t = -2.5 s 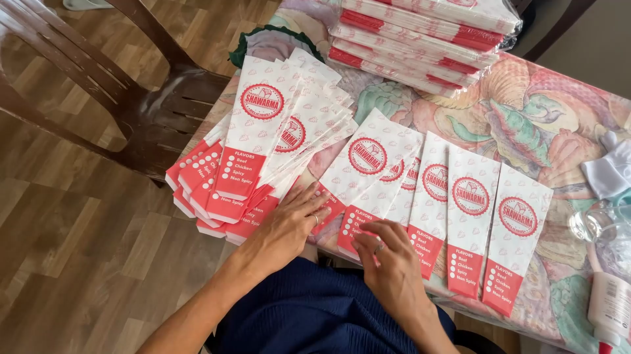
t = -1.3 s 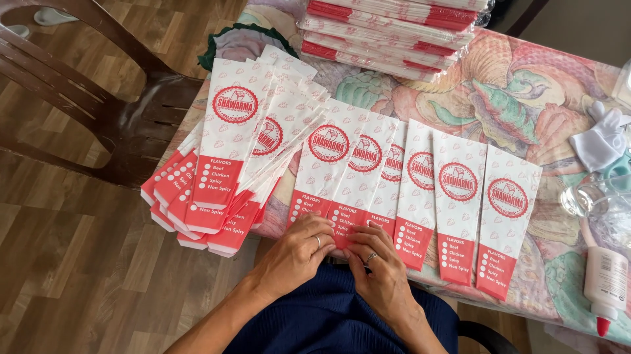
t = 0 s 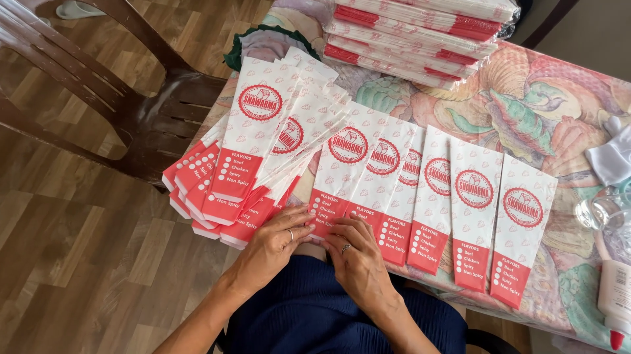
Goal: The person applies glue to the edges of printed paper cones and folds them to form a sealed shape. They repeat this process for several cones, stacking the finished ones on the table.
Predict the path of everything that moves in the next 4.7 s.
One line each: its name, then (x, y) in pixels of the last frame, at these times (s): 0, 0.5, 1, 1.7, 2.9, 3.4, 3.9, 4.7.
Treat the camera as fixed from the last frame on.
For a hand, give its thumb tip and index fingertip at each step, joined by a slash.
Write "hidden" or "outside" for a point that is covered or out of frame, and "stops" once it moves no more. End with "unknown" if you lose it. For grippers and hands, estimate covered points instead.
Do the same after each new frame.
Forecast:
white glue bottle with red tip: (616, 297) (616, 297) (616, 297) (616, 297) (564, 328) (559, 326) (563, 328) (556, 326)
left hand: (307, 236)/(315, 223) (312, 226)/(315, 225) (311, 223)/(327, 216) (435, 249)/(448, 239) (485, 300)/(502, 281) (491, 305)/(502, 285) (499, 287)/(510, 283) (467, 281)/(468, 273)
right hand: (324, 240)/(325, 238) (330, 234)/(330, 235) (352, 242)/(340, 229) (443, 270)/(450, 254) (550, 333)/(577, 329) (546, 332)/(577, 331) (552, 333)/(580, 338) (552, 333)/(575, 331)

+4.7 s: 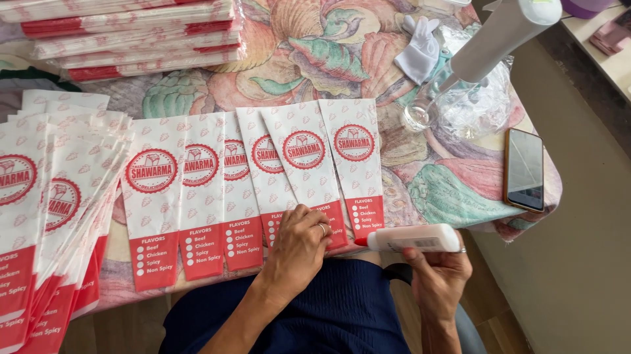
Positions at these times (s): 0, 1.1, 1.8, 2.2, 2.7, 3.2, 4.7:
white glue bottle with red tip: (411, 240) (369, 244) (353, 241) (309, 251) (335, 247) (353, 243) (268, 254)
left hand: (331, 240)/(329, 232) (326, 235)/(329, 228) (285, 255)/(285, 241) (279, 268)/(281, 246) (282, 251)/(286, 241) (265, 246)/(286, 236) (227, 254)/(239, 247)
right hand: (409, 249)/(427, 235) (362, 256)/(386, 246) (349, 251)/(369, 231) (305, 263)/(319, 248) (331, 258)/(349, 241) (354, 251)/(371, 231) (269, 265)/(287, 245)

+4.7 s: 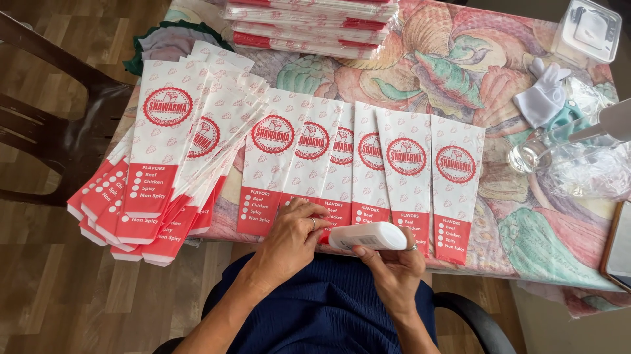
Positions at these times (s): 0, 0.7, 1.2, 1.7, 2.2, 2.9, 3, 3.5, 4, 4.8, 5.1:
white glue bottle with red tip: (366, 238) (358, 231) (331, 229) (338, 230) (364, 231) (271, 216) (273, 215) (297, 220) (331, 219) (539, 244) (539, 244)
left hand: (320, 227)/(332, 224) (294, 237)/(296, 223) (290, 248)/(297, 225) (294, 228)/(298, 222) (261, 220)/(270, 218) (233, 238)/(245, 221) (236, 238)/(246, 222) (245, 225)/(246, 219) (223, 227)/(246, 215) (449, 261)/(459, 254) (440, 263)/(448, 251)
right hand: (357, 249)/(380, 237) (351, 244)/(374, 226) (323, 240)/(341, 223) (330, 241)/(352, 226) (360, 239)/(380, 223) (263, 227)/(283, 217) (266, 227)/(281, 218) (287, 232)/(308, 213) (326, 229)/(341, 215) (478, 269)/(482, 261) (466, 273)/(467, 265)

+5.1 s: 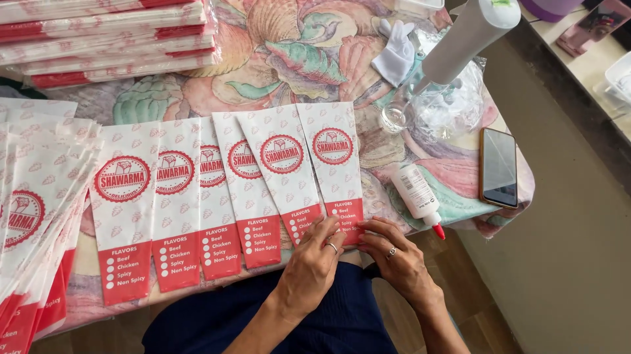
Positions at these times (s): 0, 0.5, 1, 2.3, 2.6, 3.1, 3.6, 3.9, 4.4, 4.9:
left hand: (340, 243)/(342, 230) (341, 239)/(341, 239) (342, 230)/(341, 231) (329, 240)/(343, 225) (311, 253)/(314, 243) (301, 258)/(299, 253) (298, 254)/(298, 253) (299, 250)/(298, 253) (296, 251)/(290, 248) (299, 249)/(295, 237)
right hand: (363, 245)/(360, 238) (371, 242)/(365, 237) (364, 229)/(375, 238) (370, 224)/(369, 220) (356, 237)/(348, 227) (328, 258)/(322, 252) (328, 256)/(322, 252) (324, 248)/(322, 245) (321, 238)/(326, 234) (323, 239)/(327, 236)

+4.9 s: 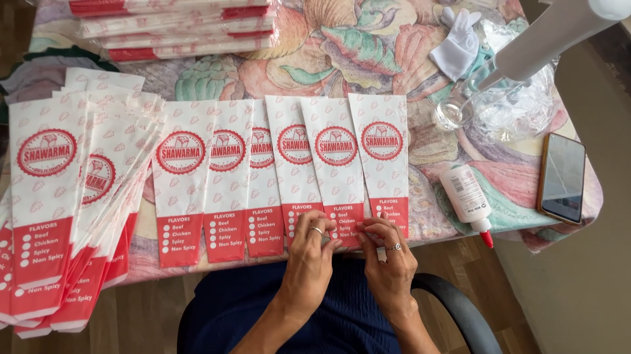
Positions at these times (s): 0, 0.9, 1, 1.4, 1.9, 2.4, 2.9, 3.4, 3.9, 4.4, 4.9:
left hand: (336, 240)/(334, 228) (296, 255)/(298, 239) (296, 255)/(296, 242) (297, 258)/(295, 248) (294, 245)/(290, 242) (313, 242)/(294, 231) (280, 242)/(289, 234) (252, 261)/(254, 246) (255, 264)/(254, 255) (252, 252)/(249, 255) (252, 249)/(246, 244)
right hand: (363, 233)/(367, 231) (319, 255)/(313, 240) (319, 256)/(316, 243) (322, 254)/(320, 250) (317, 243)/(322, 242) (321, 241)/(320, 238) (314, 240)/(318, 235) (334, 239)/(312, 228) (283, 263)/(279, 253) (279, 251)/(278, 254) (270, 247)/(275, 240)

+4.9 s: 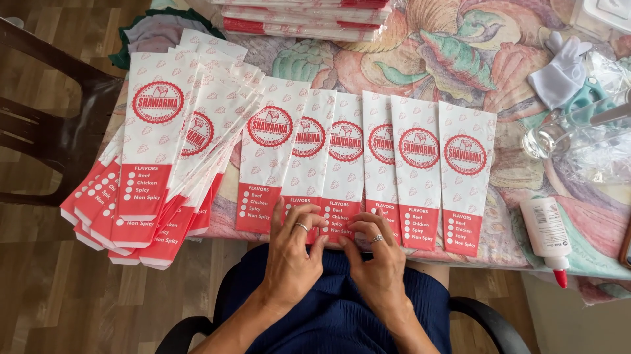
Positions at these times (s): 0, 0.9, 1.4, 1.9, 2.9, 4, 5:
left hand: (324, 233)/(323, 227) (322, 231)/(309, 213) (337, 234)/(323, 218) (302, 237)/(304, 232) (284, 242)/(284, 234) (282, 225)/(279, 219) (228, 233)/(242, 212)
right hand: (343, 235)/(351, 229) (355, 239)/(350, 229) (349, 236)/(349, 229) (363, 231)/(361, 222) (310, 247)/(308, 240) (303, 231)/(312, 231) (262, 240)/(260, 229)

